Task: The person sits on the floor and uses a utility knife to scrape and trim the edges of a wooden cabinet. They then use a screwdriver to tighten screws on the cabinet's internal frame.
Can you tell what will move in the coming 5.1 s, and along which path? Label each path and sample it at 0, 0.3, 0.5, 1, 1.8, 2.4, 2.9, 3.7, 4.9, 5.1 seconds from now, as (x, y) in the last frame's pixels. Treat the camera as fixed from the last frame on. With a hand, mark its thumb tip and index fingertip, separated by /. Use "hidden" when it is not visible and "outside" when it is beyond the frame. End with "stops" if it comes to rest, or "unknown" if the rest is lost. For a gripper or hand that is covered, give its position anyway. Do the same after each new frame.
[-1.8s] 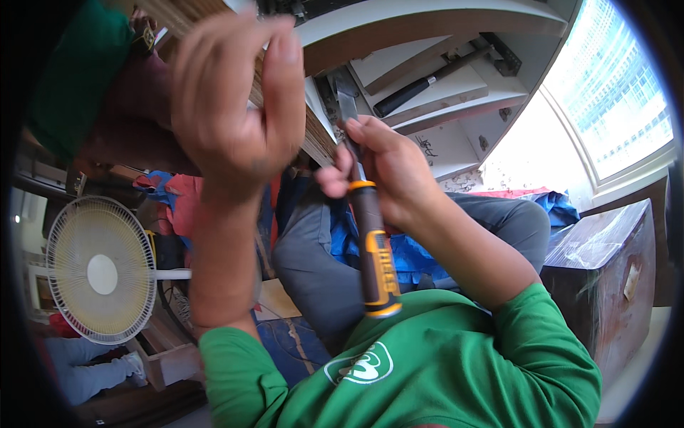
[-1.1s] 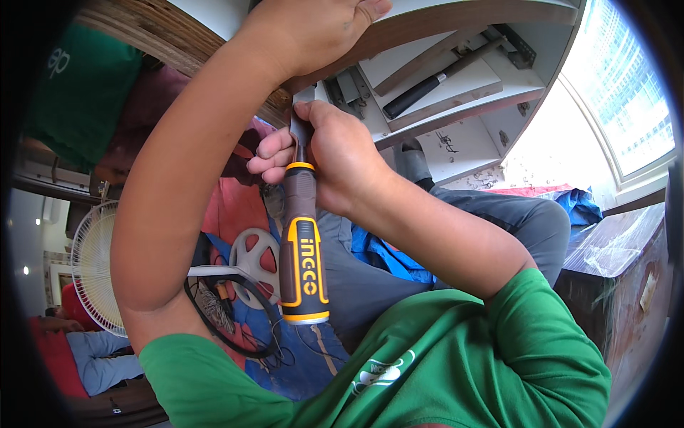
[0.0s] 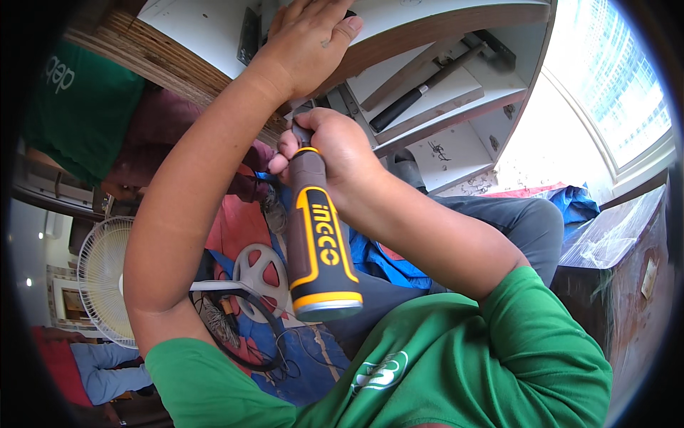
chisel with black and yellow handle: (310, 187) (350, 164) (383, 148) (489, 95) (511, 149) (583, 76) (600, 55) (579, 43) (608, 60) (605, 49)
right hand: (302, 118)/(289, 124) (334, 98)/(323, 108) (362, 81)/(362, 97) (451, 42)/(463, 52) (522, 92)/(507, 90) (559, 51)/(545, 44) (573, 34)/(558, 33) (549, 18)/(548, 31) (579, 36)/(570, 38) (577, 28)/(571, 35)

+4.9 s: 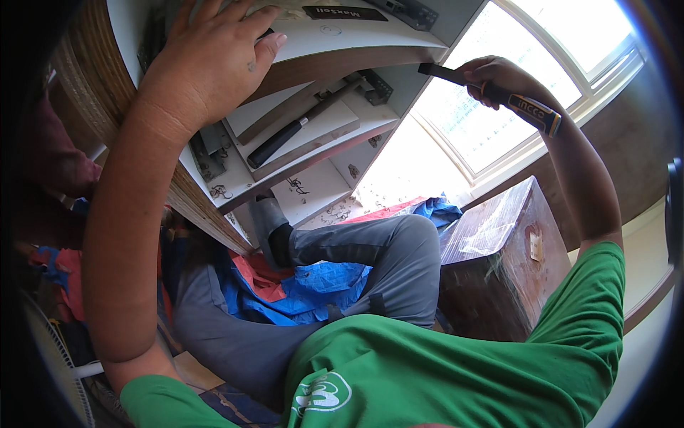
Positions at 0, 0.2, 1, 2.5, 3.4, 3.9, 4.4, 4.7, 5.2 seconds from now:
chisel with black and yellow handle: (491, 92) (490, 83) (468, 78) (426, 220) (401, 202) (339, 153) (318, 172) (275, 155) (244, 136)
left hand: (277, 38)/(261, 6) (277, 33)/(258, 3) (278, 37)/(266, 6) (338, 200)/(338, 190) (186, 164)/(194, 129) (239, 163)/(258, 148) (207, 147)/(226, 136) (190, 146)/(221, 126) (193, 149)/(215, 127)
right hand: (467, 74)/(456, 75) (467, 67)/(458, 72) (444, 62)/(440, 66) (384, 214)/(396, 222) (382, 204)/(382, 199) (320, 169)/(294, 139) (359, 210)/(288, 144) (280, 176)/(202, 157) (257, 134)/(219, 109)

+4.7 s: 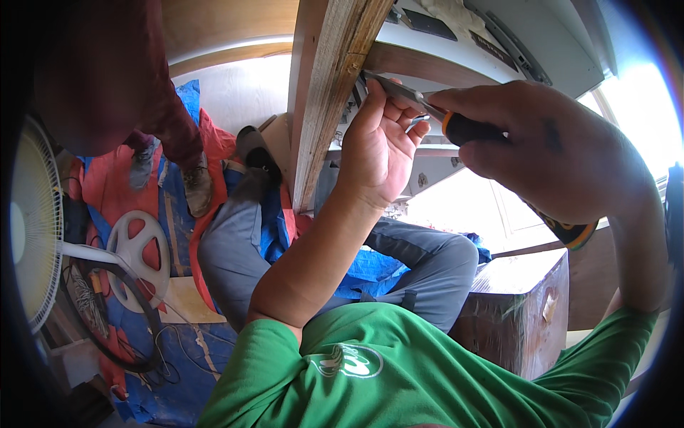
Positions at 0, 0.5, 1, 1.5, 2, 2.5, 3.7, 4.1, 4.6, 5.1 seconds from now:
chisel with black and yellow handle: (460, 128) (442, 102) (437, 106) (441, 105) (438, 99) (444, 78) (454, 82) (482, 69) (540, 108) (549, 162)
left hand: (364, 82)/(396, 82) (368, 85)/(398, 81) (363, 82)/(389, 62) (365, 84)/(390, 78) (369, 75)/(396, 70) (366, 76)/(403, 73) (366, 75)/(397, 65) (408, 85)/(428, 86) (485, 109)/(497, 115) (500, 134)/(511, 143)
right hand: (479, 143)/(432, 96) (482, 109)/(451, 74) (550, 161)/(463, 99) (456, 157)/(464, 92) (483, 156)/(455, 101) (489, 117)/(465, 68) (475, 122)/(449, 69) (516, 92)/(512, 60) (561, 128)/(561, 105) (561, 191)/(566, 159)

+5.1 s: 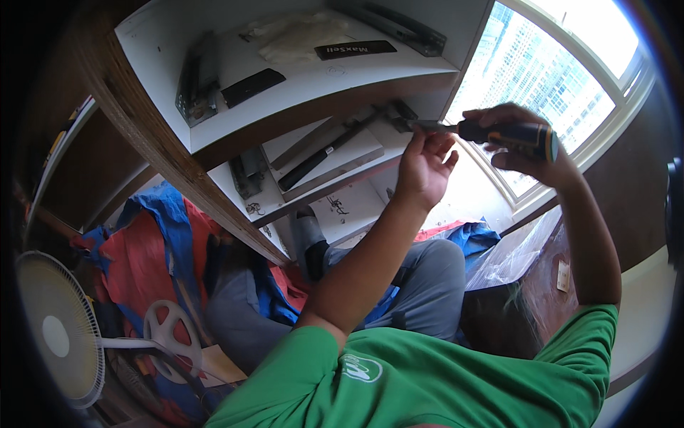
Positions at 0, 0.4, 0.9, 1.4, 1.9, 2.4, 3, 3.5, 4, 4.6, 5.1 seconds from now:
chisel with black and yellow handle: (474, 131) (422, 195) (402, 234) (424, 212) (446, 190) (494, 118) (484, 98) (455, 94) (371, 119) (494, 174) (493, 108)
left hand: (416, 125)/(432, 129) (373, 146)/(393, 153) (399, 173)/(414, 185) (370, 194)/(363, 192) (317, 105)/(313, 48) (314, 103)/(318, 43) (333, 115)/(320, 46) (327, 102)/(318, 39) (321, 66)/(320, 35) (322, 80)/(322, 47) (317, 80)/(312, 53)
right hand: (492, 160)/(482, 119) (470, 272)/(439, 191) (402, 247)/(392, 249) (429, 198)/(413, 190) (445, 170)/(433, 154) (476, 106)/(464, 103) (464, 85)/(465, 91) (440, 90)/(440, 95) (354, 115)/(361, 137) (477, 159)/(473, 160) (479, 97)/(474, 98)

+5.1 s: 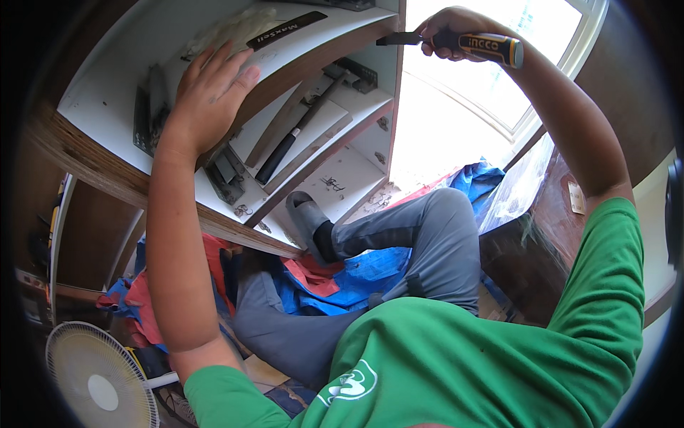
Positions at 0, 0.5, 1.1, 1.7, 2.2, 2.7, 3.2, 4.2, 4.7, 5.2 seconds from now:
chisel with black and yellow handle: (447, 41) (397, 53) (437, 49) (289, 133) (394, 168) (411, 198) (388, 201) (362, 248) (377, 261) (378, 264)
left hand: (252, 72)/(244, 49) (253, 74)/(245, 50) (252, 74)/(246, 49) (247, 67)/(247, 46) (255, 73)/(258, 46) (276, 134)/(272, 95) (263, 49)/(250, 30) (241, 124)/(254, 73) (343, 53)/(355, 18) (378, 37)/(381, 7)
right hand: (428, 33)/(425, 36) (367, 47)/(369, 49) (414, 43)/(417, 56) (297, 130)/(299, 121) (367, 161)/(347, 157) (392, 195)/(383, 194) (371, 193)/(366, 195) (347, 242)/(338, 242) (366, 259)/(356, 258) (367, 261)/(361, 262)

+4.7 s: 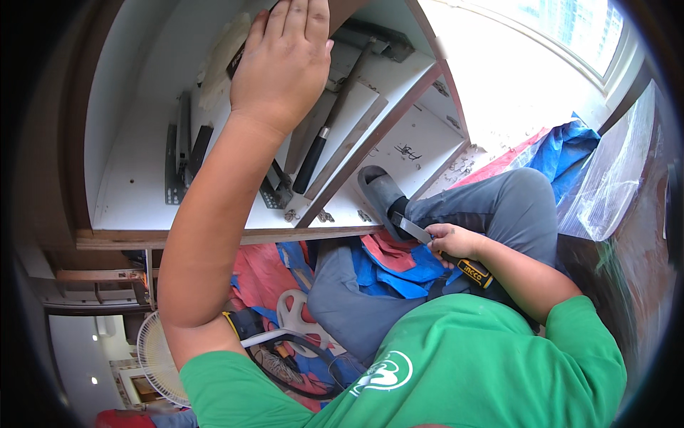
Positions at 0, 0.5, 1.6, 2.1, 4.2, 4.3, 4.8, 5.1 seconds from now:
left hand: (328, 38)/outside outside (241, 196)/(214, 166) (240, 200)/(210, 173) (427, 205)/(424, 206) (427, 206)/(424, 207) (432, 209)/(425, 204) (426, 206)/(428, 200)
right hand: (431, 248)/(423, 245) (435, 247)/(430, 246) (438, 241)/(438, 242) (436, 242)/(437, 244) (425, 247)/(426, 246) stops

